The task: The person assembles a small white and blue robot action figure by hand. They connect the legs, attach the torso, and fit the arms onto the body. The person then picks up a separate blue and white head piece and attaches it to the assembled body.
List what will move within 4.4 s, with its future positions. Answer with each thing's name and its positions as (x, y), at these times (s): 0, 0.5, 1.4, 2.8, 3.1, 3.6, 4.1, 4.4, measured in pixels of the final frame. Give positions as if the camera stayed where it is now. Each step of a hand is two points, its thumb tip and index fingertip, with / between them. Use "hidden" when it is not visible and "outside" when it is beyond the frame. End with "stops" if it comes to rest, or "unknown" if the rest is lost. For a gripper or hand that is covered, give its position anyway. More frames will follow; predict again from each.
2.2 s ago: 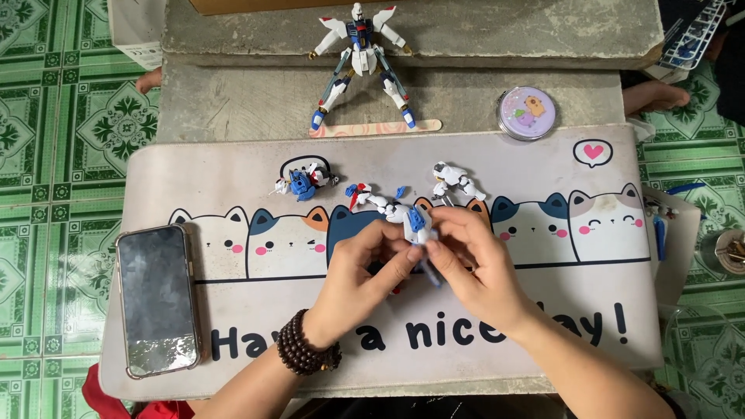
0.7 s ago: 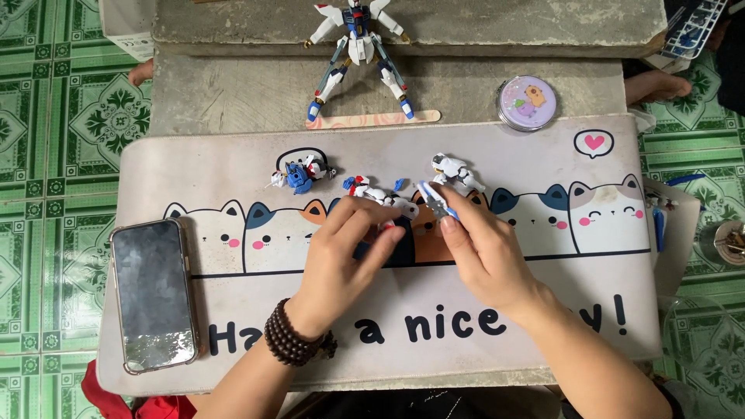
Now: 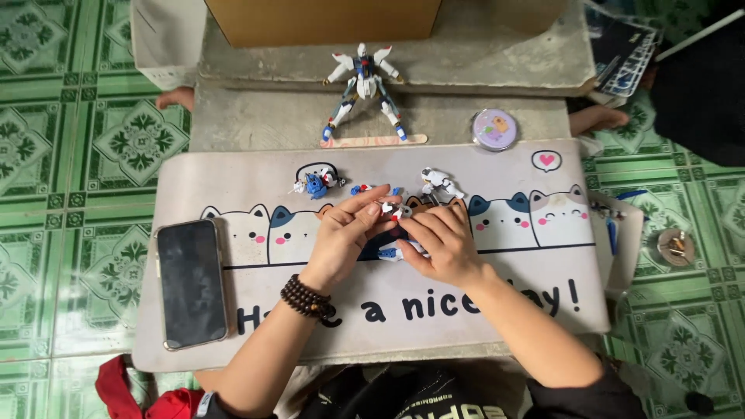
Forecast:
blue and white robot torso with head: (315, 183) (315, 183) hidden (358, 188) (394, 209) (402, 229) (400, 239) (400, 241)
small white and red robot waist piece: (396, 212) (400, 223) (409, 241) (415, 252) (438, 247) (416, 225) stops
white robot leg with red foot: (367, 191) (367, 191) (397, 199) (404, 210) stops
left hand: (376, 203)/(387, 185) (397, 231)/(404, 211) (367, 205)/(373, 192) (368, 209)/(354, 188) (404, 240)/(395, 217) (410, 250)/(405, 219) (413, 250)/(402, 219) (410, 261)/(405, 205)
right hand: (396, 241)/(396, 217) (402, 230)/(404, 210) (411, 246)/(407, 228) (426, 232)/(419, 224) (424, 243)/(427, 216) (412, 235)/(411, 213) (424, 231)/(416, 218) (412, 239)/(419, 216)

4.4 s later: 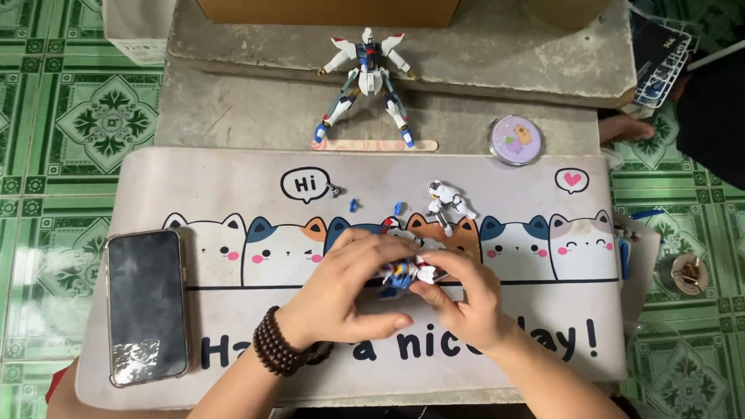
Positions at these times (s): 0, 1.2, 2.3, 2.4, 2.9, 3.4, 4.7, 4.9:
blue and white robot torso with head: (398, 275) (390, 285) (396, 272) (402, 269) (414, 265) (408, 270) (325, 231) (362, 244)
small white and red robot waist piece: (426, 274) (422, 284) (428, 273) (437, 273) (439, 277) (433, 285) (464, 272) (434, 265)
left hand: (416, 322)/(413, 256) (412, 306)/(404, 276) (413, 306)/(403, 250) (413, 300)/(400, 241) (409, 281)/(413, 255) (395, 284)/(403, 253) (337, 239)/(347, 224) (369, 266)/(357, 225)
right hand: (415, 284)/(426, 260) (418, 294)/(428, 274) (420, 289)/(420, 252) (427, 286)/(428, 255) (425, 285)/(428, 246) (415, 288)/(416, 254) (452, 280)/(466, 265) (418, 267)/(426, 250)

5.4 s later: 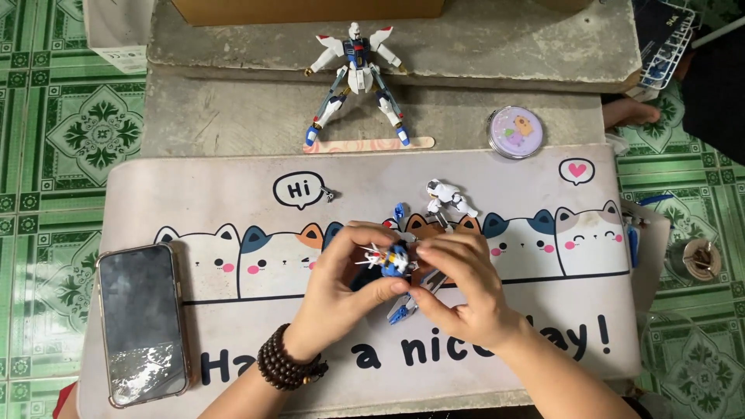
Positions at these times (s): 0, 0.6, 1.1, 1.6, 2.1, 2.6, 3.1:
blue and white robot torso with head: (390, 260) (404, 270) (410, 275) (408, 274) (406, 266) (403, 281) (408, 290)
left hand: (405, 289)/(390, 244) (405, 289)/(412, 259) (408, 288)/(414, 259) (408, 284)/(411, 261) (406, 282)/(399, 256) (423, 305)/(408, 264) (426, 317)/(412, 274)
right hand: (412, 288)/(421, 251) (414, 296)/(425, 273) (414, 297)/(431, 289) (428, 286)/(419, 266) (424, 296)/(432, 252) (419, 300)/(418, 265) (414, 296)/(426, 283)

